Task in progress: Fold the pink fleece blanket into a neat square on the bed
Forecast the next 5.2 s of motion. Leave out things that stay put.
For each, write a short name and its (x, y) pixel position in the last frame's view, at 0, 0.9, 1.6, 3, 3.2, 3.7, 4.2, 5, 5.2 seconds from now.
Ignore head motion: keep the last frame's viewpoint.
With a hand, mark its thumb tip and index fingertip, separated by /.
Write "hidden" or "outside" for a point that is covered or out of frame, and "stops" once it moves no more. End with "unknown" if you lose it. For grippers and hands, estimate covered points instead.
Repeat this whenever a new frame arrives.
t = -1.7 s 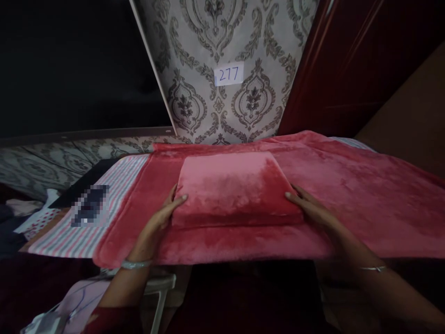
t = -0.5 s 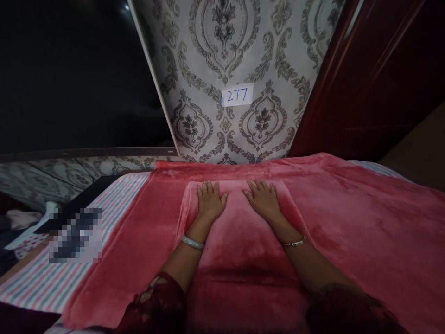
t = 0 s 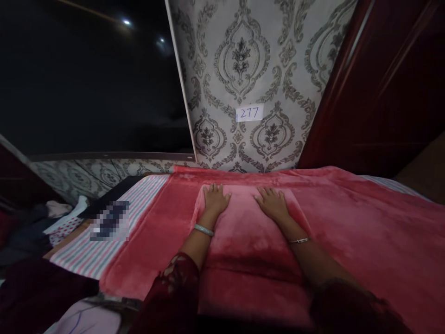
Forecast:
left hand: (229, 193)/(221, 185) (221, 196)/(214, 189) (202, 228)/(198, 214) (191, 238)/(190, 236) (188, 223)/(186, 216) (235, 189)/(229, 183) (233, 192)/(227, 185) (252, 226)/(254, 215) (258, 262)/(266, 241)
right hand: (258, 196)/(259, 189) (276, 198)/(279, 189) (288, 231)/(287, 216) (323, 257)/(325, 266) (329, 237)/(323, 229) (266, 191)/(267, 187) (268, 193)/(267, 190) (262, 193)/(257, 186) (243, 215)/(234, 204)

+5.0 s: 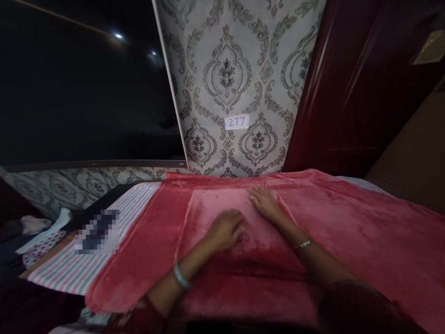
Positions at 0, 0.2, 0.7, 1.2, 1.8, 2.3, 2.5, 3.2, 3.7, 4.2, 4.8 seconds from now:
left hand: (242, 228)/(244, 218) (249, 263)/(255, 241) (248, 263)/(256, 242) (245, 263)/(249, 243) (217, 266)/(223, 243) (219, 266)/(223, 242) (211, 264)/(216, 244) (197, 263)/(202, 245) (195, 259)/(200, 244) (200, 246)/(207, 232) (278, 212)/(284, 205)
right hand: (251, 197)/(246, 190) (233, 218)/(225, 208) (237, 197)/(234, 190) unknown

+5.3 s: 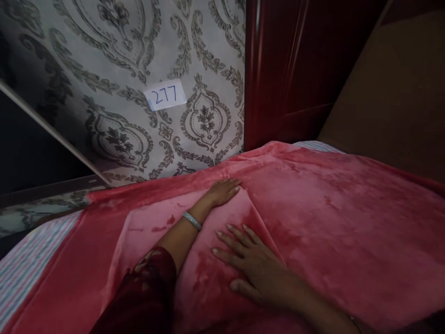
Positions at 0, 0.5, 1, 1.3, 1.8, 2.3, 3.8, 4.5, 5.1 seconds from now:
left hand: (239, 189)/(241, 182) (239, 186)/(237, 174) (268, 267)/(281, 248) (252, 213)/(259, 200) (234, 180)/(236, 177) (232, 195)/(236, 195) (204, 211)/(208, 198) (180, 252)/(189, 226) (160, 213)/(163, 204)
right hand: (228, 289)/(212, 251) (226, 282)/(213, 248) (247, 333)/(230, 285) outside/(232, 284) outside/(234, 286) outside/(228, 293) outside/(194, 311) outside outside

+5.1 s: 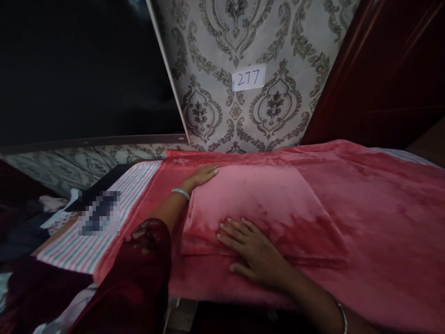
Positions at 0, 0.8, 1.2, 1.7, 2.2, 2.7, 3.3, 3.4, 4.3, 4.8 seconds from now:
left hand: (218, 171)/(217, 168) (216, 203)/(222, 189) (209, 179)/(210, 170) (206, 169)/(204, 163) (273, 272)/(294, 241) (272, 268)/(290, 245) (268, 263)/(289, 243) (268, 264)/(290, 242) (333, 312)/(336, 264) (290, 291)/(292, 246)
right hand: (230, 271)/(216, 237) (196, 278)/(184, 240) (194, 276)/(183, 241) (199, 271)/(188, 243) (279, 238)/(262, 212) (278, 198)/(270, 182) (277, 168)/(276, 161) (283, 169)/(279, 159) (283, 183)/(279, 172) (250, 198)/(241, 184)

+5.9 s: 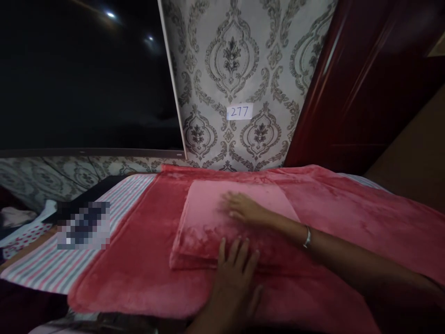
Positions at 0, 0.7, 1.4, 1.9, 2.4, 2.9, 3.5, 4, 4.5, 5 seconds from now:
left hand: (256, 285)/(260, 254) (252, 286)/(252, 255) (225, 271)/(232, 244) (225, 276)/(230, 248) (224, 279)/(230, 248) (202, 268)/(204, 244) (201, 269)/(205, 247) (202, 268)/(204, 246) (197, 257)/(203, 239) (227, 234)/(226, 214)
right hand: (227, 214)/(218, 203) (220, 191)/(219, 186) (208, 223)/(198, 211) (204, 196)/(202, 186) (206, 190)/(205, 182) (191, 231)/(182, 220) (189, 192)/(187, 189) (189, 189)/(188, 180) (238, 233)/(230, 217) (230, 236)/(226, 217)

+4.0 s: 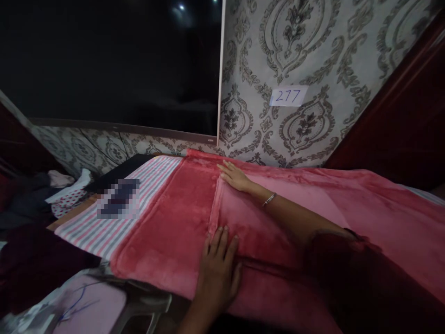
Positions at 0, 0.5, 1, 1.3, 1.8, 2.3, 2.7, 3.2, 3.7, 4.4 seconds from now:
folded pink fleece blanket: (274, 224) (274, 224) (274, 224) (274, 224) (274, 224) (281, 218) (287, 221) (339, 219) (270, 227) (279, 228)
left hand: (234, 260)/(238, 238) (232, 249)/(238, 231) (260, 230)/(259, 208) (247, 224)/(243, 204) (229, 221)/(229, 203) (209, 245)/(224, 224) (210, 227)/(221, 213) (238, 133)/(229, 124) unknown
right hand: (219, 176)/(216, 167) (280, 232)/(268, 212) (265, 232)/(259, 211) (296, 235)/(290, 215) (337, 249)/(329, 225) (357, 285)/(352, 247) (378, 263)/(359, 234) outside (319, 193)/(316, 192) (327, 195)/(319, 192)

